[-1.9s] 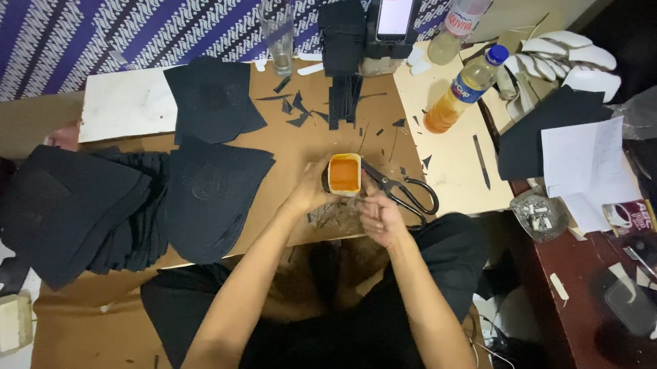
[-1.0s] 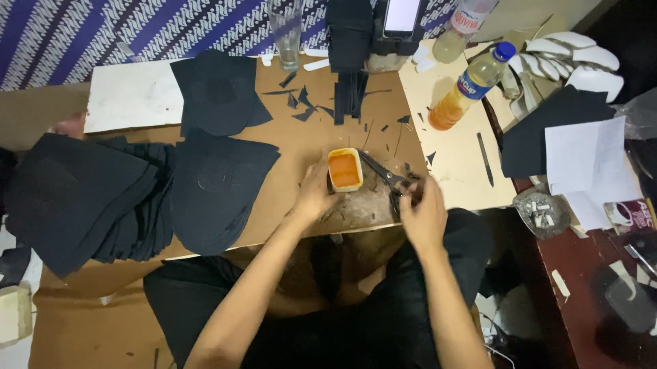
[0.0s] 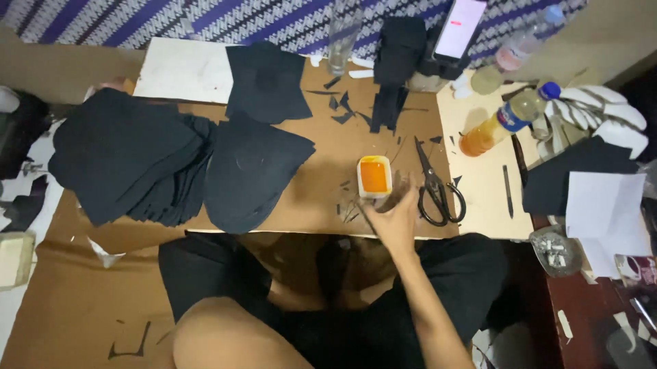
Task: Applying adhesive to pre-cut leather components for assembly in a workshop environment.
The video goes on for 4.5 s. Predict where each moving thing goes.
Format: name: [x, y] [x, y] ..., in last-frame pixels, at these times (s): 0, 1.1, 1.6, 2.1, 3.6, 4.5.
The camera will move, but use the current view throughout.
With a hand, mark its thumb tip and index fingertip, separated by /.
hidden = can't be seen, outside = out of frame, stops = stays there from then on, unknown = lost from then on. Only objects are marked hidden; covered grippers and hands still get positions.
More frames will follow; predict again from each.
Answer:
small tub of orange glue: [374, 176] [378, 171] [361, 173] stops
black scissors: [434, 187] [435, 177] stops
right hand: [359, 199]/[412, 168] [434, 188]/[439, 179] [438, 194]/[458, 176] [364, 193]/[366, 181] [373, 208]/[377, 201] [369, 209]/[372, 197]

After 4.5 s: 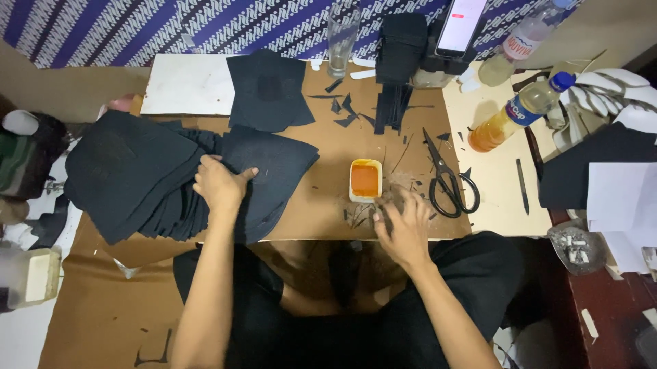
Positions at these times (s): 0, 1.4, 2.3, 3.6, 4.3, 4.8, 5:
black shoe upper with U-shaped patch: [263, 178] [312, 206] [326, 205] [335, 208] [333, 209] [325, 206] [326, 207]
left hand: [254, 172]/[218, 163] [253, 201]/[237, 197] [340, 262]/[338, 223] [339, 263]/[335, 223] [340, 260]/[335, 220] [334, 257]/[322, 215] [334, 257]/[324, 214]
right hand: [378, 215]/[380, 201] [401, 213]/[492, 172] [385, 270]/[378, 256] [384, 279]/[375, 258] [382, 283]/[375, 249] [384, 294]/[376, 261] [383, 296]/[375, 263]

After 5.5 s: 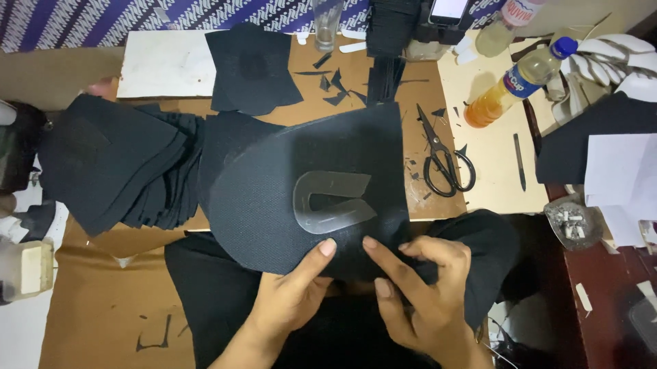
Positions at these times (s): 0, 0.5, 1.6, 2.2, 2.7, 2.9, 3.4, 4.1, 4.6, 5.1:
black shoe upper with U-shaped patch: [314, 195] [317, 197] [267, 165] [263, 170] [266, 168] [277, 173] [300, 191] [302, 195] stops
left hand: [328, 247]/[325, 207] [330, 251]/[334, 213] [273, 196]/[267, 165] [280, 208]/[281, 180] [285, 215]/[279, 184] [297, 219]/[294, 190] [328, 247]/[334, 228] [328, 253]/[335, 241] [324, 248]/[328, 222] [325, 249]/[331, 226]
right hand: [386, 278]/[372, 243] [384, 271]/[368, 242] [423, 194]/[417, 174] [364, 177]/[365, 171] [375, 193]/[378, 185] [381, 194]/[390, 196] [368, 248]/[344, 233] [365, 258]/[345, 236] [367, 272]/[348, 248] [368, 278]/[346, 241]

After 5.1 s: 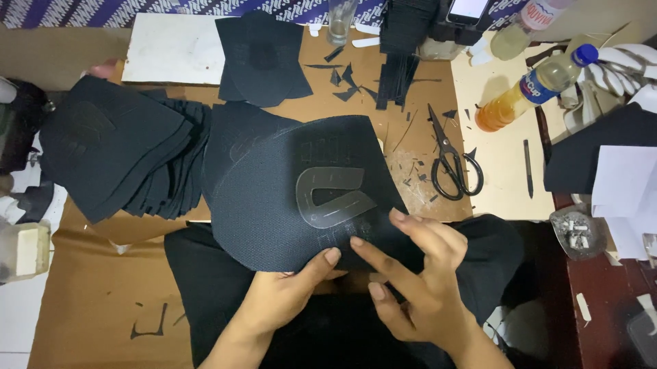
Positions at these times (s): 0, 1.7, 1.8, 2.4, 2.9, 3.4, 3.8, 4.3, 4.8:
black shoe upper with U-shaped patch: [310, 197] [309, 187] [303, 176] [269, 165] [268, 162] [286, 170] [317, 185] [321, 196] [321, 197]
left hand: [333, 250]/[340, 227] [324, 238]/[318, 207] [315, 224]/[301, 186] [288, 184]/[293, 176] [283, 185]/[281, 207] [302, 212]/[299, 190] [330, 240]/[330, 218] [338, 254]/[346, 241] [339, 255]/[348, 236]
right hand: [378, 283]/[357, 244] [473, 272]/[443, 259] [470, 223]/[482, 203] [366, 176]/[368, 164] [375, 184]/[378, 179] [389, 196]/[392, 190] [398, 247]/[382, 238] [386, 253]/[365, 240] [385, 253]/[361, 241]

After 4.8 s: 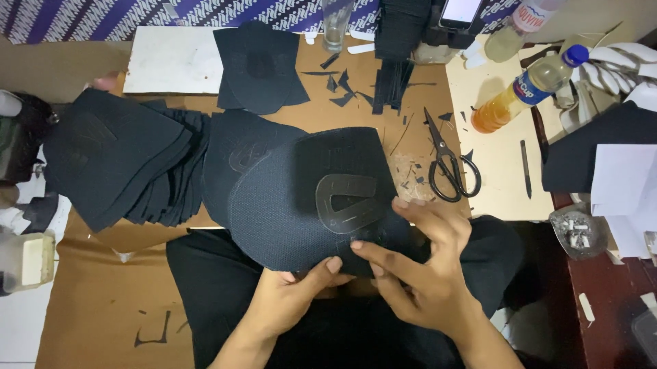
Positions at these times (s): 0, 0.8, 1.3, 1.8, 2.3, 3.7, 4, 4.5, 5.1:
black shoe upper with U-shaped patch: [316, 202] [315, 206] [313, 206] [311, 205] [261, 166] [285, 191] [291, 209] [296, 214] [296, 216]
left hand: [335, 259]/[343, 240] [334, 261]/[344, 241] [335, 260]/[343, 241] [331, 260]/[339, 243] [291, 193]/[295, 189] [310, 222]/[305, 206] [327, 250]/[333, 243] [329, 256]/[333, 250] [327, 257]/[333, 253]
right hand: [379, 256]/[355, 245] [384, 270]/[362, 245] [376, 282]/[359, 258] [377, 290]/[358, 263] [398, 185]/[397, 172] [379, 248]/[368, 226] [356, 260]/[335, 240] [353, 270]/[337, 242] [360, 282]/[346, 249]

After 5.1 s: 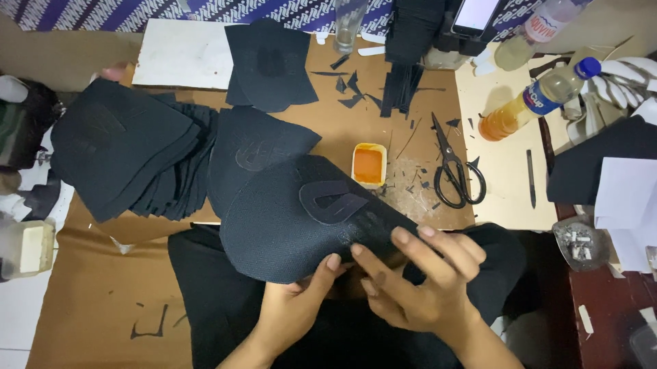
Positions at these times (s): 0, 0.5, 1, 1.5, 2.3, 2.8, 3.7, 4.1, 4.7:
small tub of orange glue: [369, 165] [369, 165] [369, 165] [370, 164] [372, 164] [390, 166] stops
black scissors: [452, 164] [452, 164] [452, 164] [452, 164] [452, 164] [452, 164] [451, 159] [344, 183] [336, 182]
black shoe upper with U-shaped patch: [306, 216] [305, 218] [306, 200] [275, 243] [267, 199] [280, 169] [247, 169] [228, 170] [262, 168]
left hand: [336, 259]/[342, 255] [334, 263]/[339, 259] [327, 253]/[329, 243] [331, 307]/[336, 260] [229, 217]/[248, 196] [262, 192]/[273, 175] [220, 195]/[227, 177] [199, 198]/[207, 176] [242, 195]/[249, 173]
right hand: [370, 286]/[357, 252] [365, 289]/[347, 248] [428, 286]/[429, 260] [354, 258]/[414, 189] [349, 187]/[404, 146] [382, 195]/[423, 146] [450, 194]/[483, 159] [346, 216]/[371, 184] [371, 185]/[386, 166]

